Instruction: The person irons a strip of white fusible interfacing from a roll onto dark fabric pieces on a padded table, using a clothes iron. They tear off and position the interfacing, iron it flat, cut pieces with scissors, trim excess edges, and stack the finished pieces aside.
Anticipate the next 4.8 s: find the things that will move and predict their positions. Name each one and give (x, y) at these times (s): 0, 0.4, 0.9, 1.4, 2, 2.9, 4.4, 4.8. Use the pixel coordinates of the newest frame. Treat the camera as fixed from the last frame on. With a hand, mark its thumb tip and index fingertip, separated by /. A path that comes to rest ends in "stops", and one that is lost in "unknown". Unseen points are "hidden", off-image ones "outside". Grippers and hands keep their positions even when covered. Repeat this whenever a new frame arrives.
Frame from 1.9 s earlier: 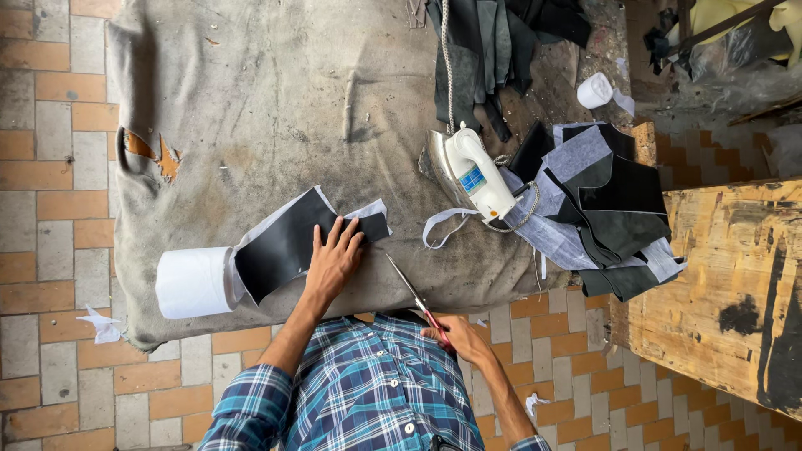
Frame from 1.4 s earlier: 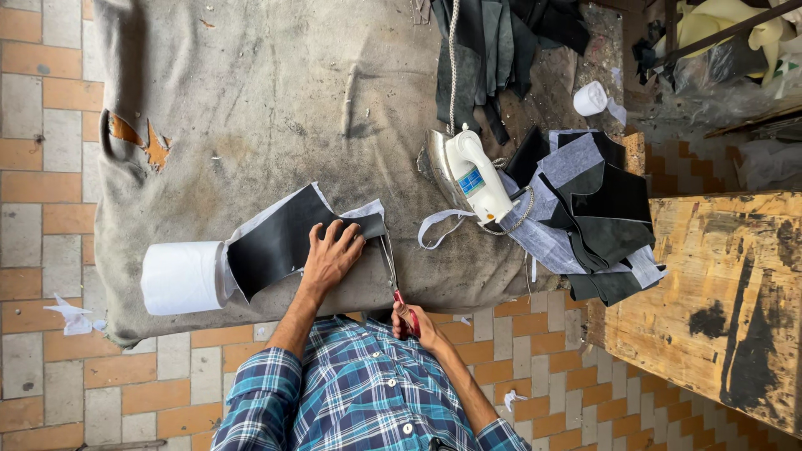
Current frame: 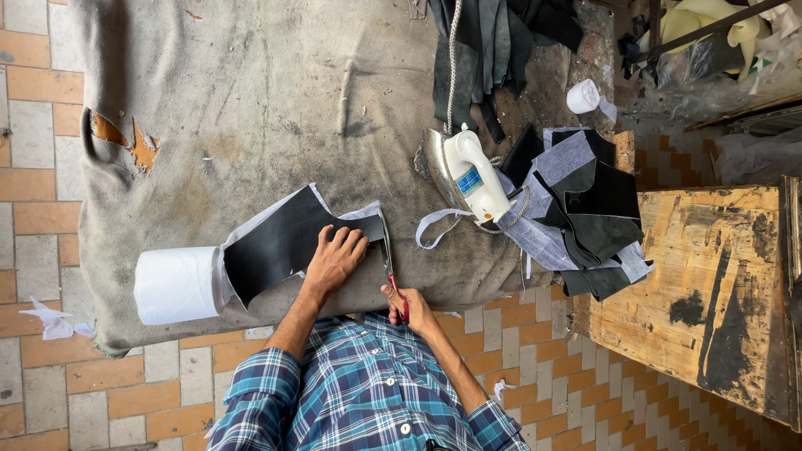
red-handled scissors: (391, 273) (391, 265) (410, 276) (409, 280) (409, 286) (375, 277) (370, 271) (371, 269)
dark fabric piece with white interfacing edges: (286, 238) (284, 237) (273, 239) outside (321, 142) (327, 144) stops
left hand: (366, 248)/(368, 232) (364, 248)/(367, 232) (351, 217)/(346, 206) outside (333, 235)/(341, 222) (350, 237)/(326, 228) (355, 242)/(333, 234) (359, 242)/(336, 234)
right hand: (383, 283)/(392, 310) (383, 276)/(391, 303) (400, 286)/(409, 313) (403, 294)/(413, 317) (414, 299)/(421, 323) (370, 286)/(376, 306) (360, 280)/(370, 308) (360, 280)/(371, 309)

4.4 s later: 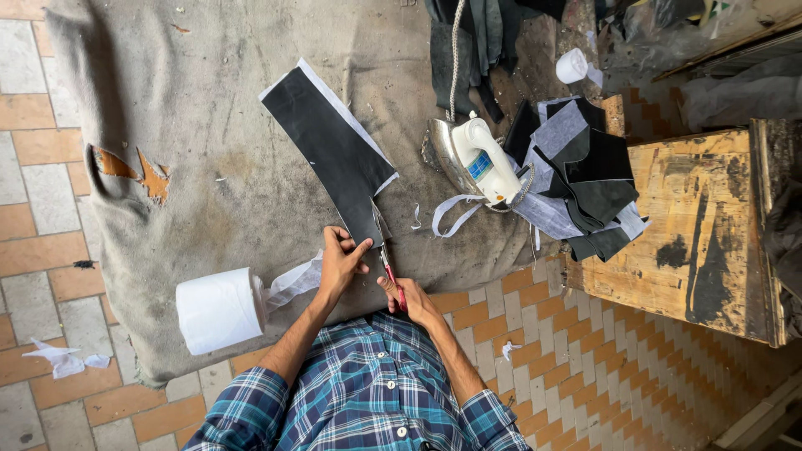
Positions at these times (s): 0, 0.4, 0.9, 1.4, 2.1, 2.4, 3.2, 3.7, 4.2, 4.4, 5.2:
red-handled scissors: (387, 266) (388, 264) (378, 270) (411, 283) (423, 276) (406, 266) (393, 264) (388, 263) (378, 256) (369, 254) (331, 245)
dark fabric piece with white interfacing edges: (330, 144) (331, 144) (332, 146) (332, 153) (312, 235) (309, 234) (305, 239) (306, 238) (303, 237) (301, 240) (295, 245)
thin curved white interfacing offcut: hidden hidden hidden hidden hidden hidden (336, 282) (337, 280) (341, 280) (339, 280) (344, 309)
left hand: (370, 239)/(345, 235) (374, 239)/(349, 234) (373, 238)/(349, 233) (358, 247)/(341, 237) (297, 342)/(290, 338) (352, 302)/(354, 299) (351, 280)/(355, 280) (353, 280)/(356, 280) (353, 281)/(356, 279) (353, 282)/(355, 280) (353, 316)/(353, 313)
right hand: (381, 276)/(392, 300) (381, 276)/(393, 302) (373, 275)/(375, 304) (416, 294)/(412, 322) (441, 292)/(465, 281) (427, 278)/(445, 263) (414, 273)/(436, 256) (404, 273)/(425, 255) (393, 262)/(410, 240) (386, 259)/(404, 238) (362, 244)/(361, 210)

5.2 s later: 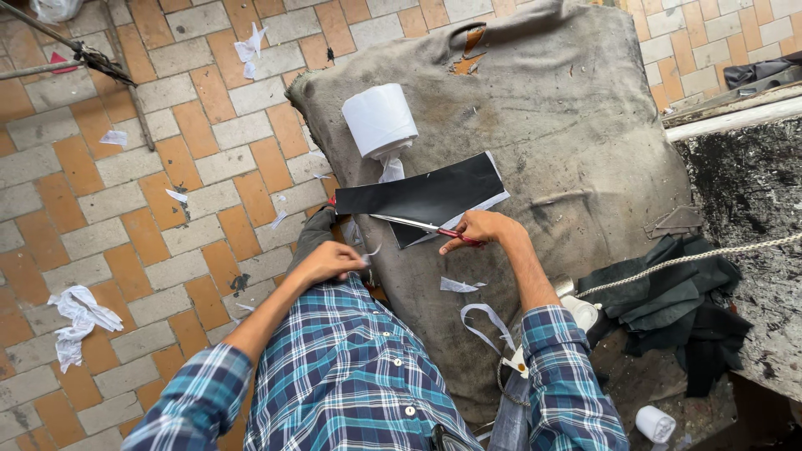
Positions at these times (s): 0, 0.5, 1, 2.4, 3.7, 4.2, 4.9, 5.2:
red-handled scissors: (432, 228) (432, 225) (432, 232) (420, 334) (423, 301) (419, 301) (426, 300) (428, 296)
dark fabric piece with white interfacing edges: (429, 197) (429, 197) (429, 197) (495, 226) (480, 217) stops
thin curved white interfacing offcut: (370, 254) (215, 358) (230, 334) hidden hidden hidden hidden hidden
left hand: (366, 264)/(365, 265) (212, 306)/(218, 310) (245, 302)/(246, 299) (504, 209)/(512, 192) (444, 267)/(455, 265) stops
right hand: (442, 255)/(469, 249) (439, 249)/(471, 244) (436, 245)/(469, 247) (399, 341)/(393, 367) (412, 304)/(390, 324) (408, 299)/(386, 322) (411, 298)/(389, 323) (417, 293)/(392, 318)

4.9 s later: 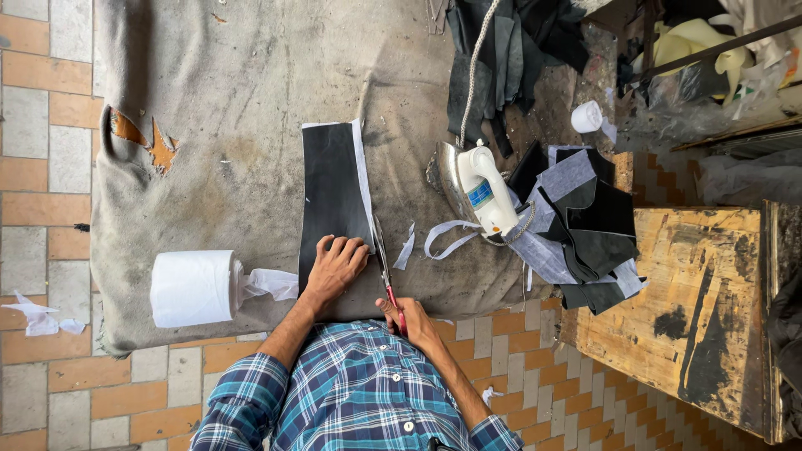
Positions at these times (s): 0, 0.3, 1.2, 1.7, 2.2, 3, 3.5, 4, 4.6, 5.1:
red-handled scissors: (387, 282) (385, 279) (382, 268) (377, 257) (377, 250) (371, 224) (368, 213) (365, 194) (362, 175) (389, 233)
dark fabric piece with white interfacing edges: (335, 203) (336, 202) (335, 202) (334, 201) (334, 201) (333, 197) (332, 192) (330, 190) (327, 186) (326, 125)
left hand: (367, 256)/(367, 245) (363, 256)/(367, 241) (362, 258)/(369, 242) (362, 256)/(368, 241) (363, 256)/(366, 241) (353, 238)/(350, 230) (347, 233)/(338, 225) (346, 234)/(337, 229) (337, 230)/(329, 227) (322, 160)/(317, 147)
right hand: (380, 300)/(393, 323) (378, 293)/(391, 319) (372, 278)/(388, 304) (367, 270)/(384, 297) (366, 263)/(384, 292) (362, 230)/(372, 264) (354, 215)/(366, 251) (348, 200)/(365, 236) (344, 175)/(361, 212) (381, 247)/(394, 274)

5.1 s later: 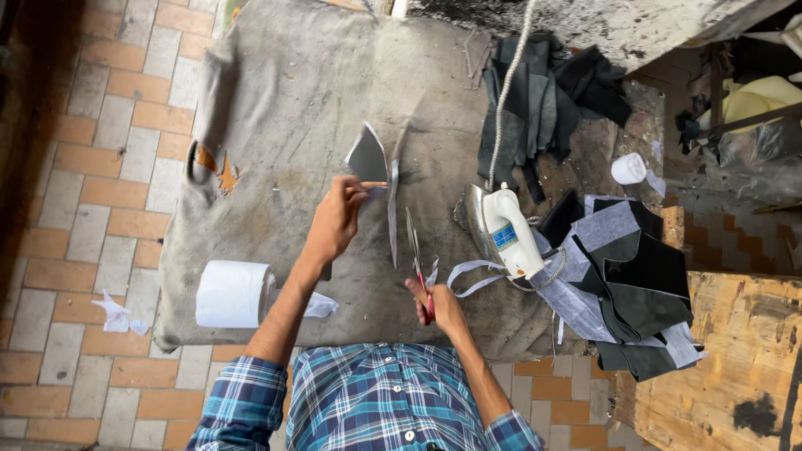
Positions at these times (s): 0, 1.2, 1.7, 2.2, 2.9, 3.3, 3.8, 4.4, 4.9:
red-handled scissors: (419, 269) (419, 305) (418, 302) (420, 299) (425, 261) (420, 164) stops
dark fabric piece with white interfacing edges: (365, 165) (327, 237) (331, 240) (332, 240) (321, 229) (320, 269) (340, 284) (355, 267) (451, 323)
looped white interfacing strip: (470, 277) (470, 277) (470, 277) (470, 277) (470, 277) (470, 277) (490, 283) hidden hidden
long white interfacing offcut: (393, 213) (393, 213) (393, 213) (393, 213) (393, 213) (393, 213) (464, 267) hidden hidden
small white interfacing scrap: (432, 274) (432, 274) (432, 274) (432, 274) (432, 274) (432, 274) (447, 299) hidden hidden
left hand: (359, 195)/(355, 184) (405, 271)/(405, 260) (405, 284)/(413, 268) (405, 284)/(413, 268) (362, 257)/(364, 253) (261, 294)/(265, 289) (293, 293)/(295, 289) (334, 267)/(334, 265) (409, 332)/(403, 308)
right hand: (409, 281)/(420, 310) (414, 322)/(417, 355) (407, 304)/(408, 339) (403, 310)/(415, 344) (407, 277)/(420, 299) (386, 213)/(396, 200) (452, 306)/(457, 296) (481, 403)/(491, 416) (481, 319)/(488, 313)

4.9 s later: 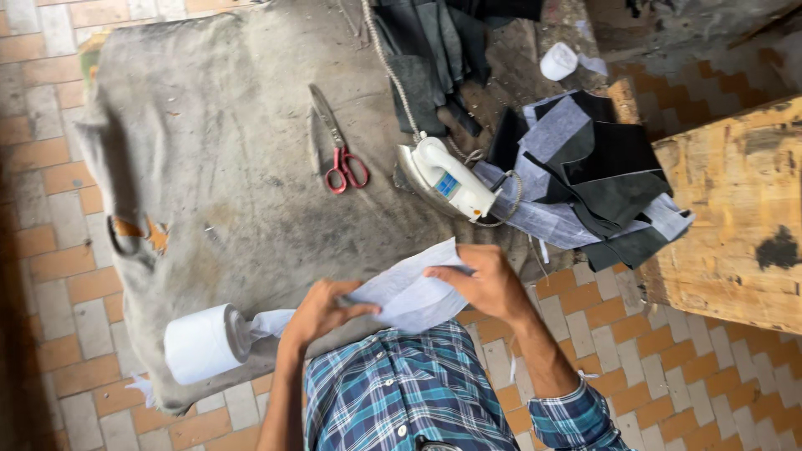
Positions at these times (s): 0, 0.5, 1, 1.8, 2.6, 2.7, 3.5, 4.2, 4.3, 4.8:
dark fabric piece with white interfacing edges: (411, 288) (439, 235) (636, 225) (660, 155) (621, 150) (621, 150) (622, 146) (690, 109) (666, 125) (384, 246)
black interfaced fabric piece: (614, 153) (614, 153) (614, 153) hidden hidden hidden hidden (678, 142) (654, 156) (419, 287)
left hand: (378, 312)/(368, 291) (317, 295)/(314, 284) (347, 320)/(334, 288) (346, 315)/(332, 290) (343, 315)/(328, 296) (344, 315)/(329, 296) (348, 313)/(335, 293) (375, 298)/(370, 276) (407, 295)/(408, 274) (382, 261)/(404, 263)
right hand: (431, 275)/(437, 266) (484, 283)/(471, 273) (711, 216)/(713, 198) (739, 137)/(793, 111) (558, 183)/(581, 164) (559, 181)/(578, 165) (561, 173)/(576, 166) (714, 153)/(709, 131) (697, 173)/(690, 153) (443, 291)/(430, 276)

